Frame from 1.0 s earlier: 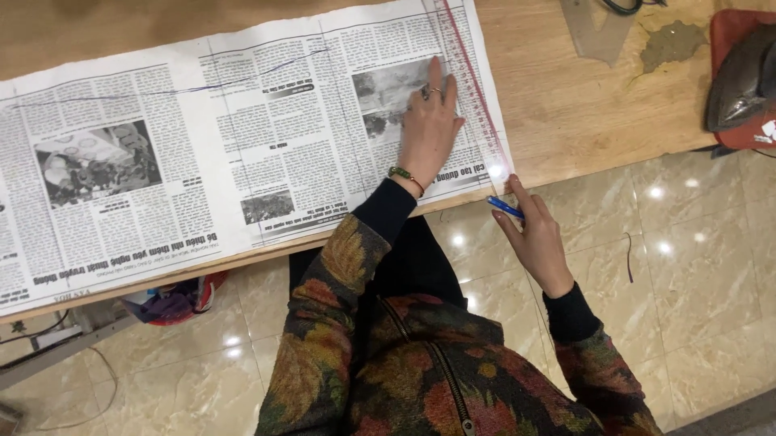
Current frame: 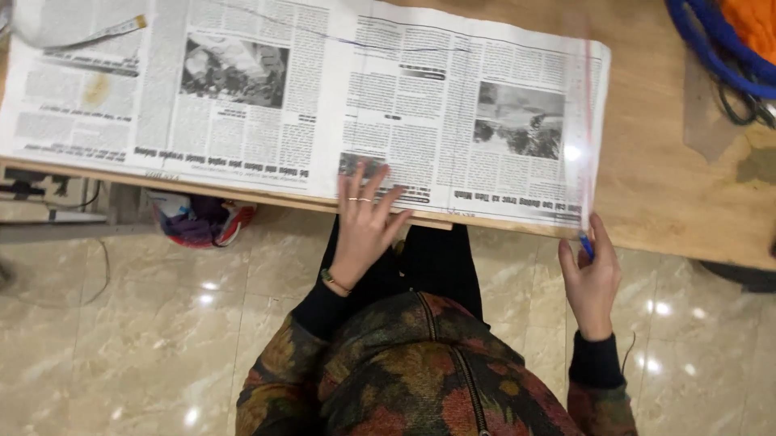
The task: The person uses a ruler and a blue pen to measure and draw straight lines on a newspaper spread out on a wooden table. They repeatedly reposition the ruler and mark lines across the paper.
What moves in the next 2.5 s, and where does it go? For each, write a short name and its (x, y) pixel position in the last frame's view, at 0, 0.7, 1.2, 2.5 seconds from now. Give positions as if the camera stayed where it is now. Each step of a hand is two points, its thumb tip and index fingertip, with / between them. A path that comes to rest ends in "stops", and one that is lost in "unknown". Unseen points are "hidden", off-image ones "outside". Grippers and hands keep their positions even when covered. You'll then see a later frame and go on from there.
clear ruler with red markings: (582, 127) (494, 91) (204, 53) (154, 152)
blue pen: (587, 247) (542, 214) (313, 236) outside
newspaper sheet: (309, 107) (300, 103) (331, 103) (331, 103)
left hand: (414, 208)/(402, 189) (415, 225)/(405, 190) (250, 183)/(284, 186) (151, 164)/(133, 128)
right hand: (561, 244)/(594, 216) (522, 221)/(542, 184) (304, 222)/(304, 186) outside

